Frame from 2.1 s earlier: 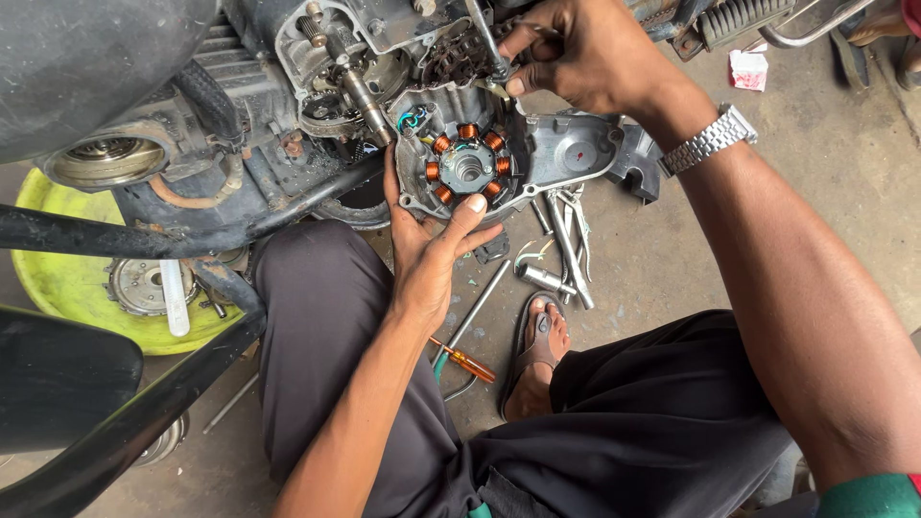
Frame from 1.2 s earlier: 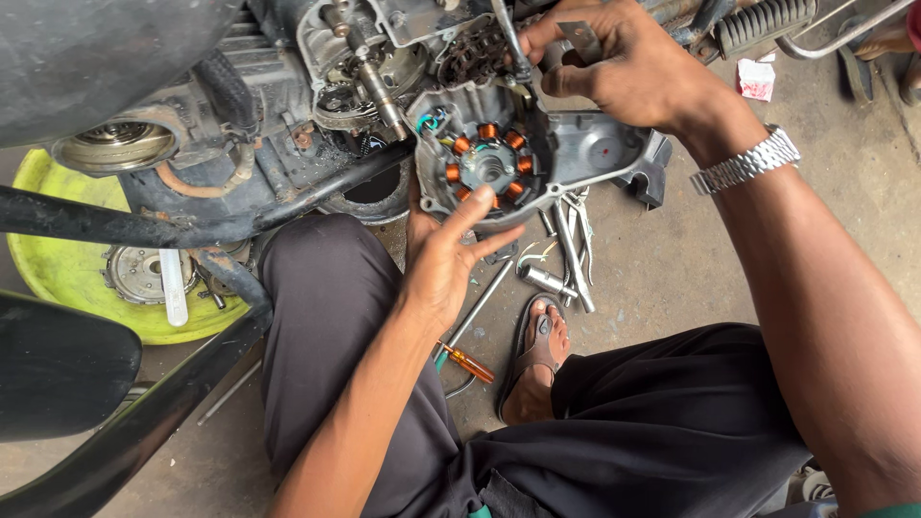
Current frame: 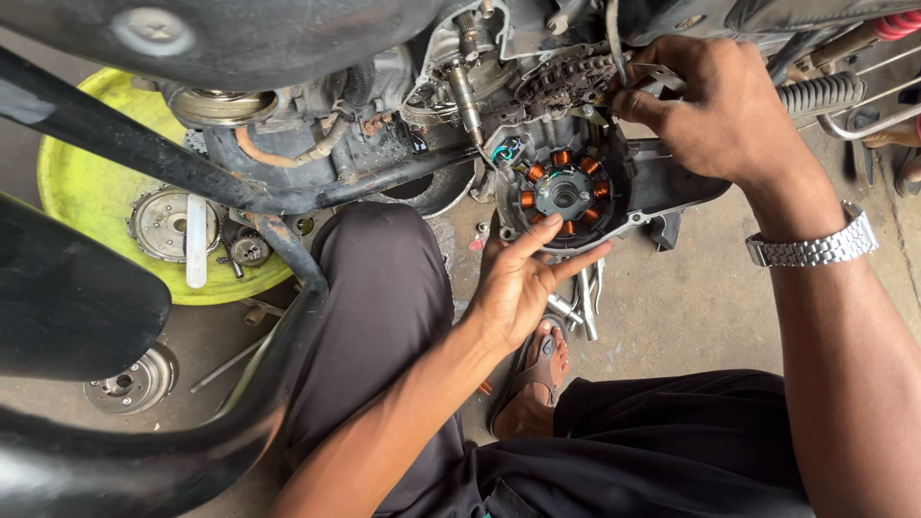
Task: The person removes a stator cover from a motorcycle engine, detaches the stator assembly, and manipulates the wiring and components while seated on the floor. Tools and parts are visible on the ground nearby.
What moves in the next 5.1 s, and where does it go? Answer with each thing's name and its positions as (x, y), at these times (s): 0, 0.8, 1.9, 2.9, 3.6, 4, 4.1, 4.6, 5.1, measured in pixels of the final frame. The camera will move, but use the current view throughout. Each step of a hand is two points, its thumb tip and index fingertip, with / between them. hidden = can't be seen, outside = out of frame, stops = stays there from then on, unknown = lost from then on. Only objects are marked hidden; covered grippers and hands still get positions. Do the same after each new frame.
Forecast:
small flat metal scraper blade: (658, 75) (642, 85) (646, 82) hidden hidden (642, 86) hidden hidden hidden
left hand: (556, 221)/(569, 205) (582, 248)/(559, 207) (616, 239)/(554, 181) (617, 234)/(587, 203) (590, 241)/(583, 224) (589, 242)/(573, 221) (591, 242)/(577, 224) (608, 241)/(585, 239) (622, 242)/(604, 232)
right hand: (620, 103)/(634, 83) (623, 93)/(631, 70) (622, 83)/(635, 68) (624, 92)/(634, 82) (639, 91)/(621, 69) (611, 103)/(606, 88) (611, 105)/(609, 88) (618, 97)/(620, 90) (607, 88)/(639, 104)

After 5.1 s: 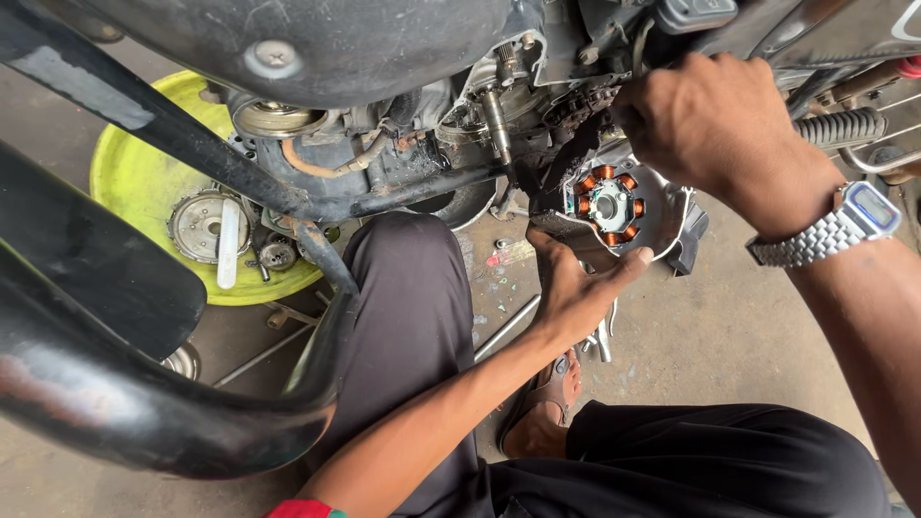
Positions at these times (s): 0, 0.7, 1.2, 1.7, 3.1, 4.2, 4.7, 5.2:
gray stator cover with copper coils: (616, 201) (621, 194) (614, 205) (614, 203) (550, 222) (523, 181) (511, 175) (520, 177)
small flat metal scraper blade: hidden hidden (762, 133) (785, 156) (647, 209) (615, 147) (645, 155) (653, 124)
left hand: (645, 264)/(625, 254) (637, 261)/(618, 251) (581, 249)/(568, 227) (526, 211)/(548, 210) (454, 168)/(520, 190) (453, 198)/(462, 186) (528, 197)/(498, 191) (522, 224)/(461, 192)
right hand: (634, 116)/(665, 132) (743, 176)/(776, 173) (732, 141)/(745, 134) (749, 157)/(766, 182) (636, 233)/(637, 181) (567, 173)/(591, 123) (615, 180)/(616, 143) (664, 146)/(658, 123)

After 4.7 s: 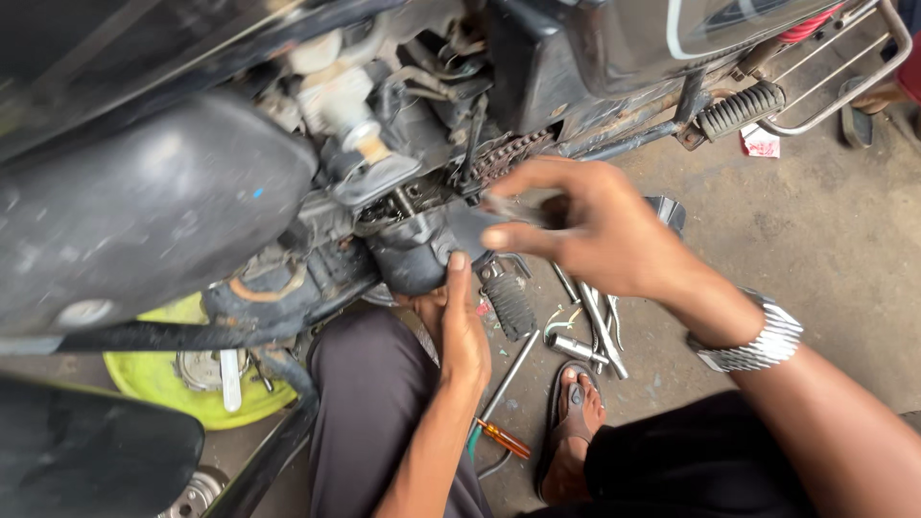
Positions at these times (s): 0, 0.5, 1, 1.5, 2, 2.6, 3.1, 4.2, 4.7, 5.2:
gray stator cover with copper coils: (436, 248) (446, 245) (455, 231) (460, 242) (461, 229) (470, 226) (494, 249) (531, 229) (499, 248) (518, 246)
small flat metal scraper blade: (518, 211) (541, 169) (498, 182) hidden hidden hidden hidden hidden hidden (547, 143)
left hand: (458, 261)/(440, 258) (456, 289)/(397, 274) (447, 222)/(382, 220) (441, 207)/(407, 221) (441, 193)/(402, 199) (469, 190)/(434, 185) (537, 280)/(504, 235) (406, 277)/(464, 258) (389, 288)/(442, 279) (401, 263)/(470, 240)
right hand: (495, 242)/(494, 206) (557, 185)/(546, 166) (514, 194)/(506, 183) (475, 173)/(482, 190) (471, 162)/(477, 183) (485, 168)/(499, 188) (527, 204)/(554, 216) (548, 145)/(554, 144) (499, 162)/(514, 138) (525, 159)/(528, 152)

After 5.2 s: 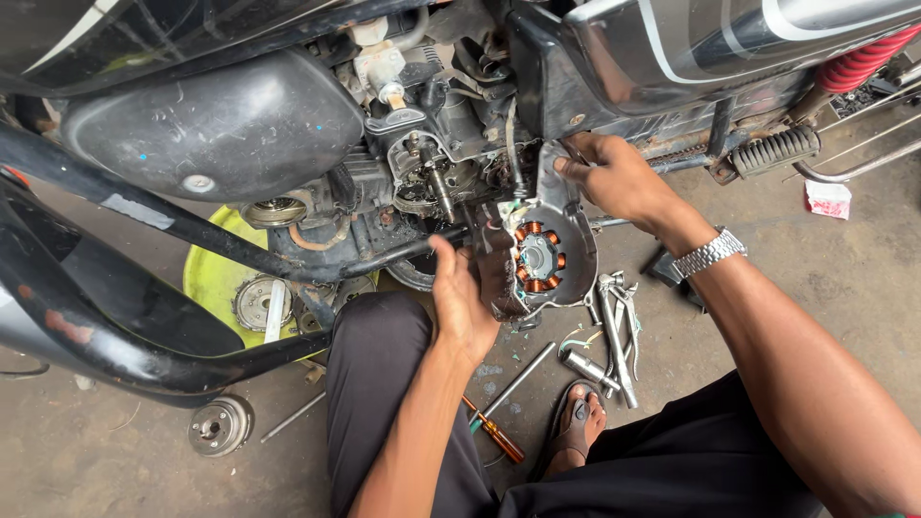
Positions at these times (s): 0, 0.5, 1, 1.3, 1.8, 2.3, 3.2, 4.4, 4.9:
gray stator cover with copper coils: (537, 245) (559, 242) (562, 254) (554, 254) (543, 256) (567, 258) (573, 203) (563, 208) (565, 203)
small flat metal scraper blade: (576, 154) hidden hidden hidden hidden hidden (717, 169) hidden (565, 238)
left hand: (429, 237)/(495, 232) (470, 210)/(536, 222) (477, 207)/(556, 218) (485, 216)/(556, 228) (471, 223)/(555, 229) (492, 234)/(568, 238) (541, 217)/(522, 186) (527, 187)/(520, 192) (523, 183)/(522, 179)
right hand: (551, 164)/(560, 162) (549, 170)/(561, 134) (569, 187)/(570, 144) (582, 192)/(590, 170) (561, 210)/(554, 189) (634, 201)/(659, 209) (716, 193)/(702, 188) (611, 208)/(599, 194) (591, 240)/(585, 227)

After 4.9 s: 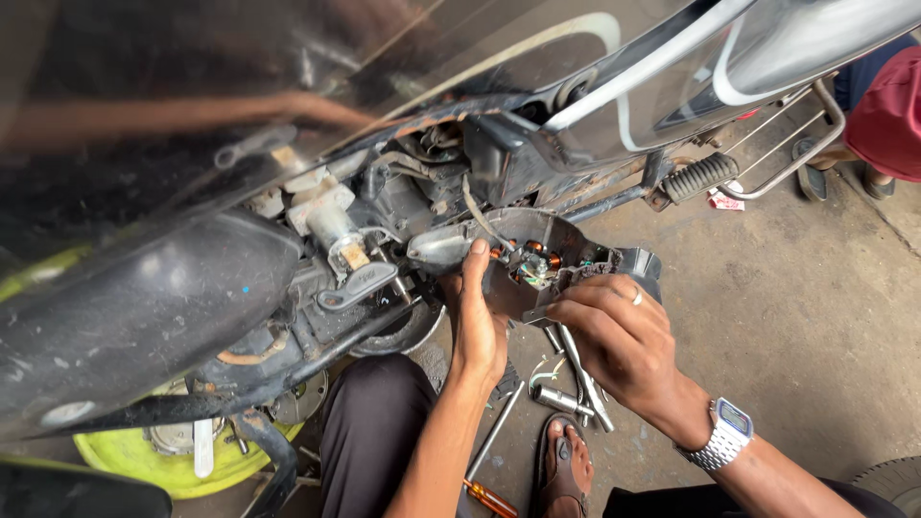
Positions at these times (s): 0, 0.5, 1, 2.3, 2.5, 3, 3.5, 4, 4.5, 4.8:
small flat metal scraper blade: (538, 314) (537, 292) (536, 292) (537, 293) (536, 296) (536, 294) (538, 294) (536, 292) (546, 286) (546, 280)
left hand: (477, 252)/(468, 238) (481, 255)/(465, 237) (482, 256)/(463, 241) (484, 256)/(468, 242) (485, 258)/(473, 244) (485, 257)/(475, 243) (486, 256)/(472, 242) (488, 256)/(482, 245) stops
right hand: (565, 311)/(559, 302) (570, 312)/(548, 286) (583, 308)/(550, 285) (565, 316)/(547, 288) (572, 317)/(547, 287) (578, 315)/(544, 289) (582, 313)/(545, 291) (583, 315)/(543, 288) (593, 300)/(556, 280) (591, 293)/(561, 264)

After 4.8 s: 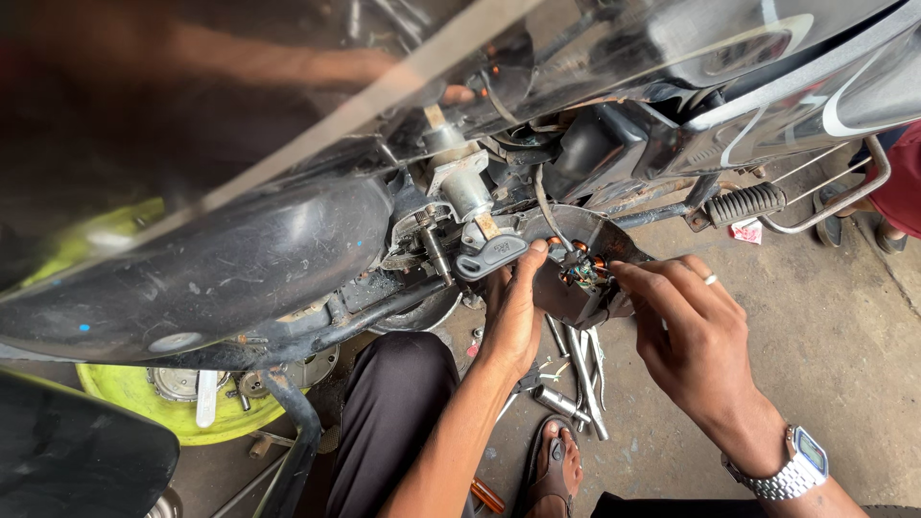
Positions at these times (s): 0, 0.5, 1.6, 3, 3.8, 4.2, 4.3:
small flat metal scraper blade: (598, 282) (602, 273) (594, 284) (588, 299) (578, 299) (575, 294) (569, 291)
left hand: (536, 250)/(525, 233) (537, 251)/(510, 231) (535, 251)/(529, 239) (533, 252)/(546, 246) (535, 253)/(532, 238) stops
right hand: (640, 302)/(618, 269) (638, 293)/(618, 267) (623, 306)/(600, 271) (634, 323)/(599, 295) (624, 332)/(591, 294) (610, 339)/(588, 289) (609, 334)/(586, 286)

